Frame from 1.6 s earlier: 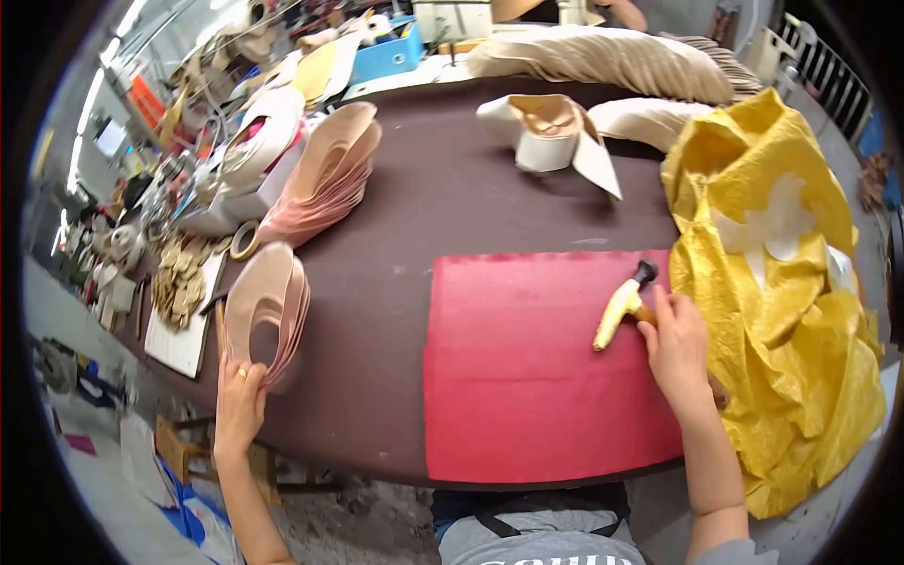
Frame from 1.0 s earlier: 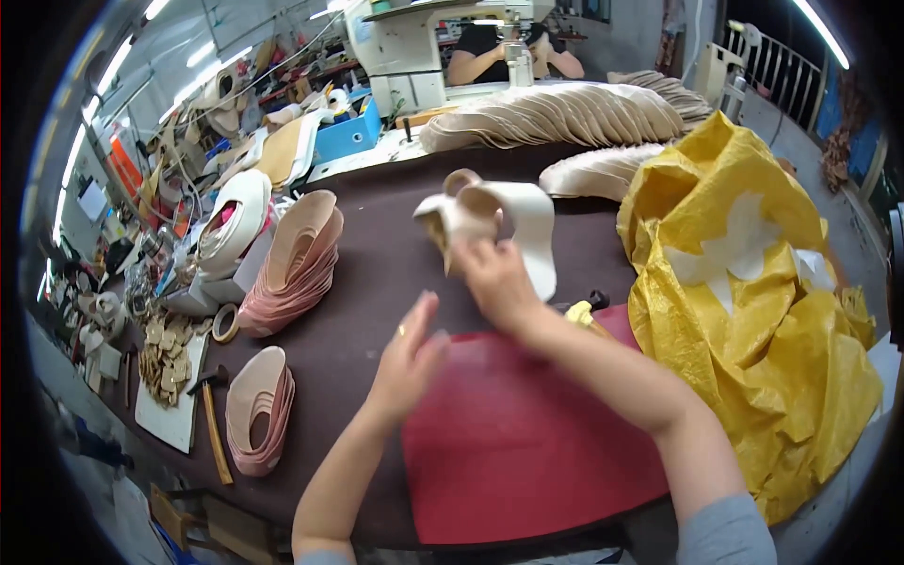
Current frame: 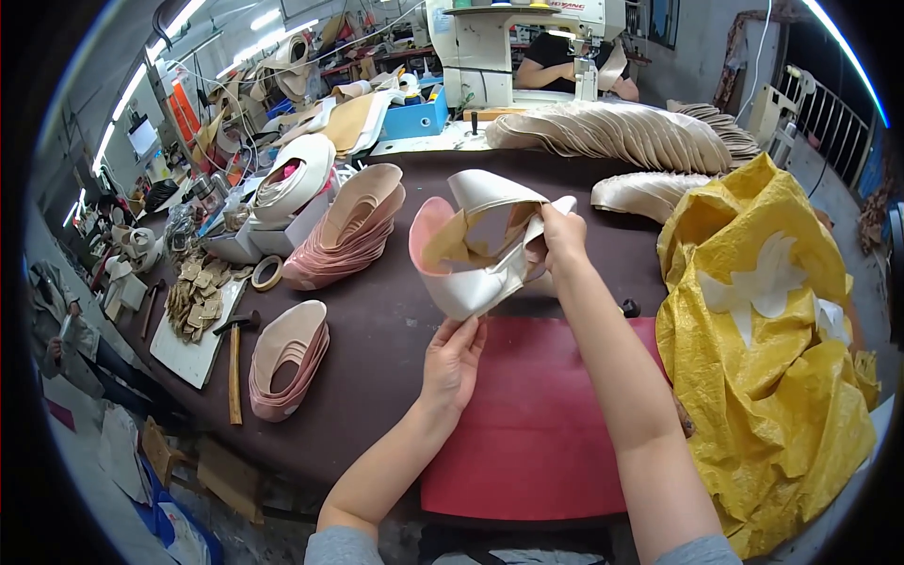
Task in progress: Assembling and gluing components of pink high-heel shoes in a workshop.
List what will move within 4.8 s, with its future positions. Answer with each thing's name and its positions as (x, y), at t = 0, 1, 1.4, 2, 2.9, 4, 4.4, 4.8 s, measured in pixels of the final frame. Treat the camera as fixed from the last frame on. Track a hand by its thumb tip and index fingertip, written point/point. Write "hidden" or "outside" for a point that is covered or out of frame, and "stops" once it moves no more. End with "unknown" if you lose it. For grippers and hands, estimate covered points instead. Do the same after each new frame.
white and pink shoe upper with tan lining: (455, 268) (438, 363) (349, 417) (391, 318) stops
white shoe upper with tan lining: (494, 201) (470, 262) (515, 216) (470, 268) (580, 315) (607, 262) (619, 325) (603, 349)
white shoe upper with tan lining: (548, 233) (538, 234) (595, 220) (551, 279) (663, 318) (648, 253) (648, 290) (664, 315)
left hand: (472, 323)/(470, 312) (370, 404)/(389, 398) (306, 449)/(318, 447) (498, 288)/(497, 246) (553, 260)/(582, 252) (586, 251)/(589, 202) (604, 235)/(589, 194) (628, 336)/(622, 322)
right hand: (541, 209)/(537, 219) (523, 242)/(534, 241) (559, 220)/(571, 223) (519, 266)/(532, 282) (703, 313)/(683, 300) (693, 221)/(683, 250) (690, 215)/(680, 253) (669, 250)/(676, 268)

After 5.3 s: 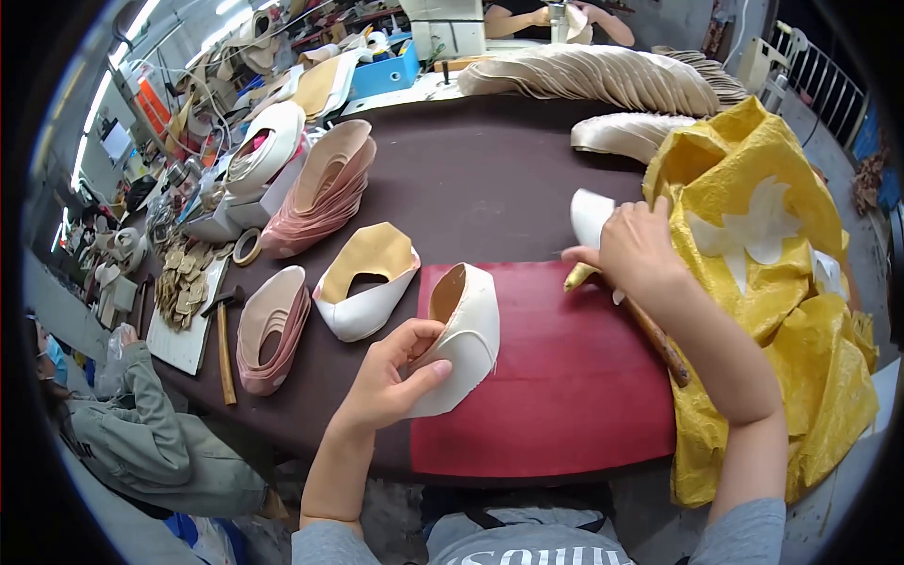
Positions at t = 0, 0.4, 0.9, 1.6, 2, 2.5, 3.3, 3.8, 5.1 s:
white shoe upper with tan lining: (458, 336) (356, 371) (478, 334) (541, 349) (586, 365) (615, 217) (695, 217) stops
white shoe upper with tan lining: (596, 223) (615, 244) (615, 244) (615, 244) (615, 244) (612, 240) (641, 211) (652, 199) (646, 218)
thin white strip: hidden hidden hidden hidden hidden hidden (695, 234) (716, 226) hidden
left hand: (445, 372)/(453, 336) (416, 394)/(417, 360) (468, 386)/(467, 351) (482, 415)/(506, 374) (487, 431)/(525, 404) (540, 245)/(568, 206) (664, 236)/(672, 217) (682, 233)/(696, 216) (700, 227)/(695, 210)
right hand: (567, 253)/(612, 241) (541, 301)/(562, 237) (531, 372)/(531, 359) (549, 339)/(547, 323) (558, 352)/(549, 334) (669, 249)/(663, 233) (706, 243)/(705, 239) (725, 242)/(721, 236) (763, 217)/(757, 210)

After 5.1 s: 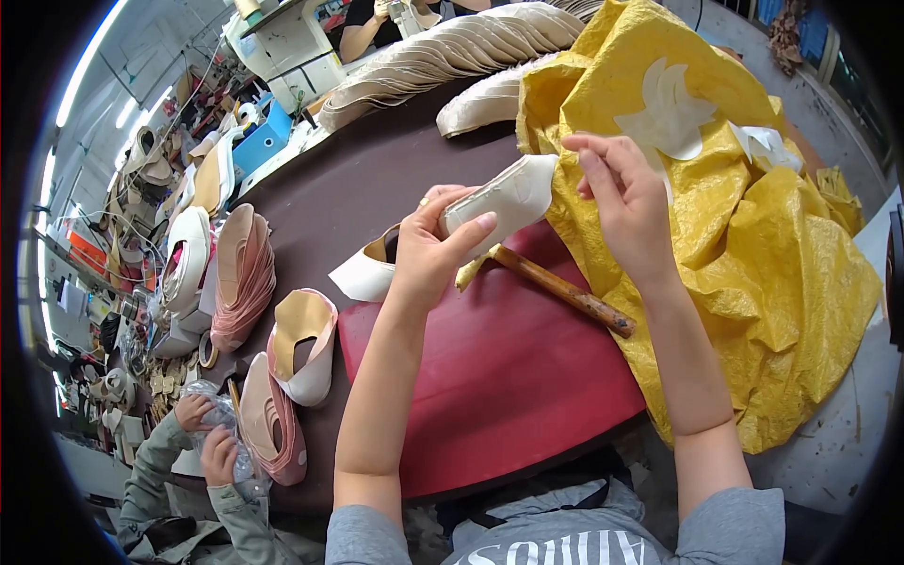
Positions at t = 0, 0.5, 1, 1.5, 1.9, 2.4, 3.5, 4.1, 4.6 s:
white and pink shoe upper with tan lining: (302, 346) (302, 346) (302, 346) (302, 346) (302, 346) (302, 346) (366, 395) (368, 409) (377, 428)
white shoe upper with tan lining: (497, 205) (434, 130) (474, 239) (499, 273) stops
thin white strip: hidden hidden (497, 277) (493, 302) (432, 330) (373, 447) (328, 456) (325, 452) (338, 458)
left hand: (487, 223)/(486, 200) (379, 193)/(364, 167) (478, 275)/(449, 218) (424, 237)/(398, 199) (360, 293)/(350, 263) (341, 456)/(338, 441) (319, 465)/(303, 433) (306, 467)/(292, 434) (323, 474)/(305, 435)
right hand: (575, 164)/(566, 158) (558, 205)/(546, 210) (497, 283)/(491, 272) (499, 310)/(499, 300) (436, 333)/(436, 324) (386, 446)/(381, 438) (340, 461)/(336, 448) (338, 430)/(343, 406) (329, 455)/(330, 448)

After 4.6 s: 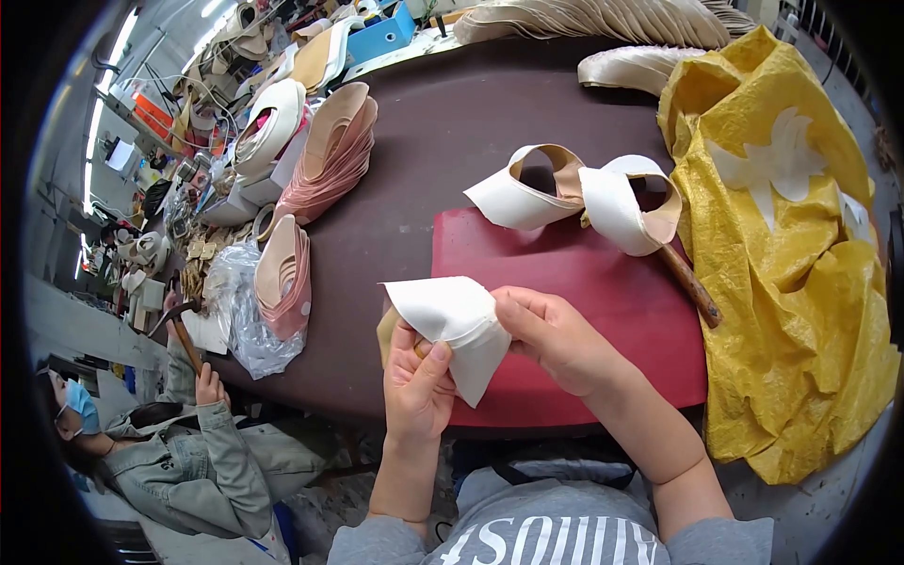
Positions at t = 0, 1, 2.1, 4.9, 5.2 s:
white and pink shoe upper with tan lining: (445, 332) (440, 363) (572, 337) (721, 347) (721, 347)
white shoe upper with tan lining: (630, 205) (638, 199) (669, 129) stops
yellow woven sack: (777, 254) (777, 254) (777, 254) (830, 205) (842, 244)
left hand: (438, 350)/(420, 296) (368, 437)/(368, 416) (566, 315)/(565, 275) (856, 204)/(846, 194) (827, 69)/(857, 118)
right hand: (483, 317)/(469, 314) (631, 252)/(672, 201) (785, 119)/(780, 108) unknown

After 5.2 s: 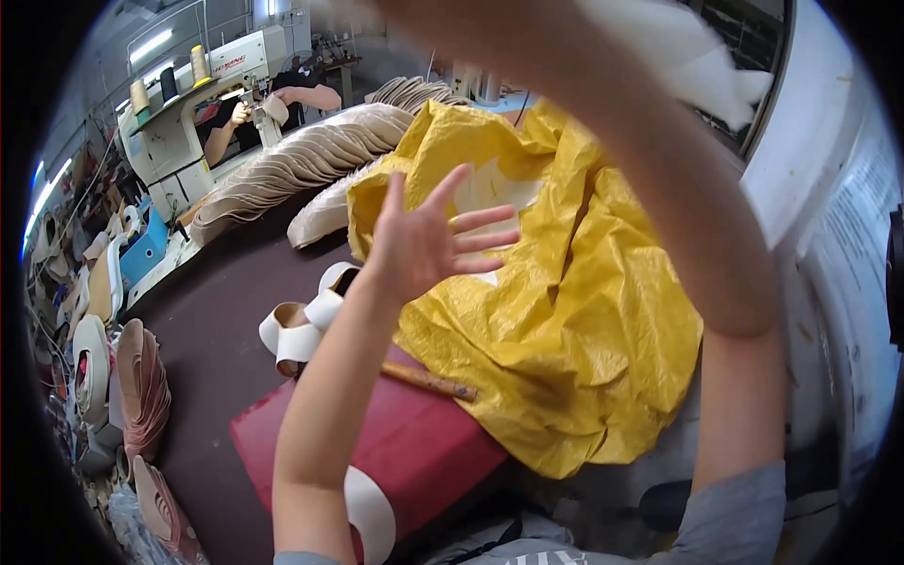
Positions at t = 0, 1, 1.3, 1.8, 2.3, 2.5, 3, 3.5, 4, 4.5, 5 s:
bunch of translucent white pieces: (678, 56) (571, 326) (605, 283) (549, 315) (556, 234) (531, 257) (541, 258) (496, 329) (500, 308) stops
left hand: (409, 171)/(483, 176) (521, 352)/(515, 344) (523, 326)/(536, 306) (548, 426)/(516, 323) (452, 369)/(456, 355) (489, 376)/(472, 346) (477, 336)/(468, 322) (451, 407)/(453, 394) (441, 362)/(443, 352) (439, 361)/(449, 354) (492, 367)/(502, 362)
right hand: (290, 109)/(308, 99) (600, 344)/(608, 304) (628, 304)/(633, 290) (549, 320)/(559, 299) (591, 281)/(588, 274) (575, 297)/(572, 293) (612, 243)/(605, 236) (542, 327)/(542, 305) (472, 372)/(470, 366) (522, 374)/(528, 375) (533, 393)/(537, 393)

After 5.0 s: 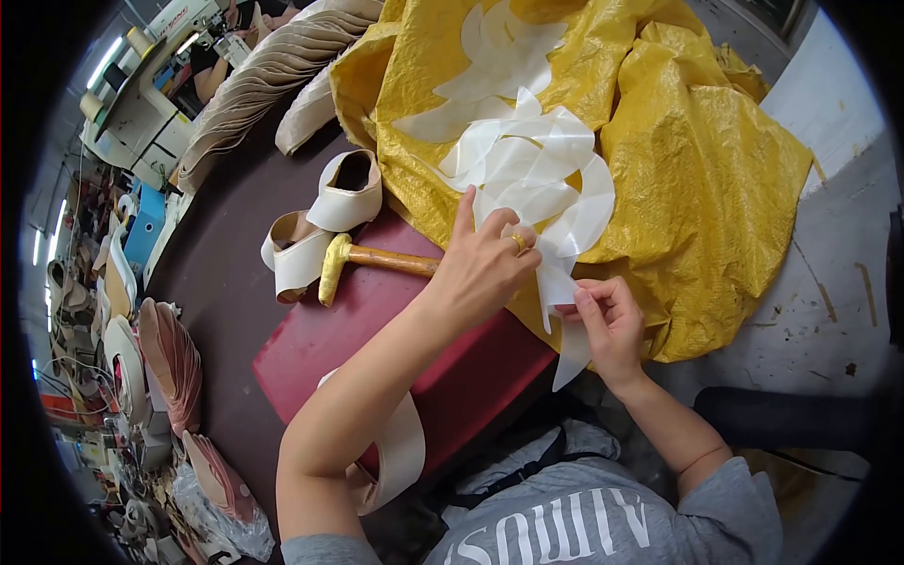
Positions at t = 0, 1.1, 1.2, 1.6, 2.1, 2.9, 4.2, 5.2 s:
white and pink shoe upper with tan lining: (381, 445) (381, 445) (381, 445) (381, 445) (375, 450) (384, 462) (390, 463) (370, 477)
translucent white crescent piece: (558, 282) (639, 248) (630, 255) (311, 429) (320, 435) (328, 423) (335, 437) (298, 498)
left hand: (512, 266)/(526, 257) (477, 326)/(510, 282) (463, 340)/(491, 280) (306, 464)/(309, 413) (342, 494)/(333, 476) (308, 440)/(309, 439) (314, 455)/(302, 443) (283, 533)/(266, 491)
right hand: (573, 301)/(578, 300) (724, 276)/(682, 246) (720, 293)/(671, 264) (325, 479)/(316, 435) (312, 441)/(315, 441) (350, 431)/(358, 431) (373, 449)/(385, 449) (340, 504)/(324, 473)

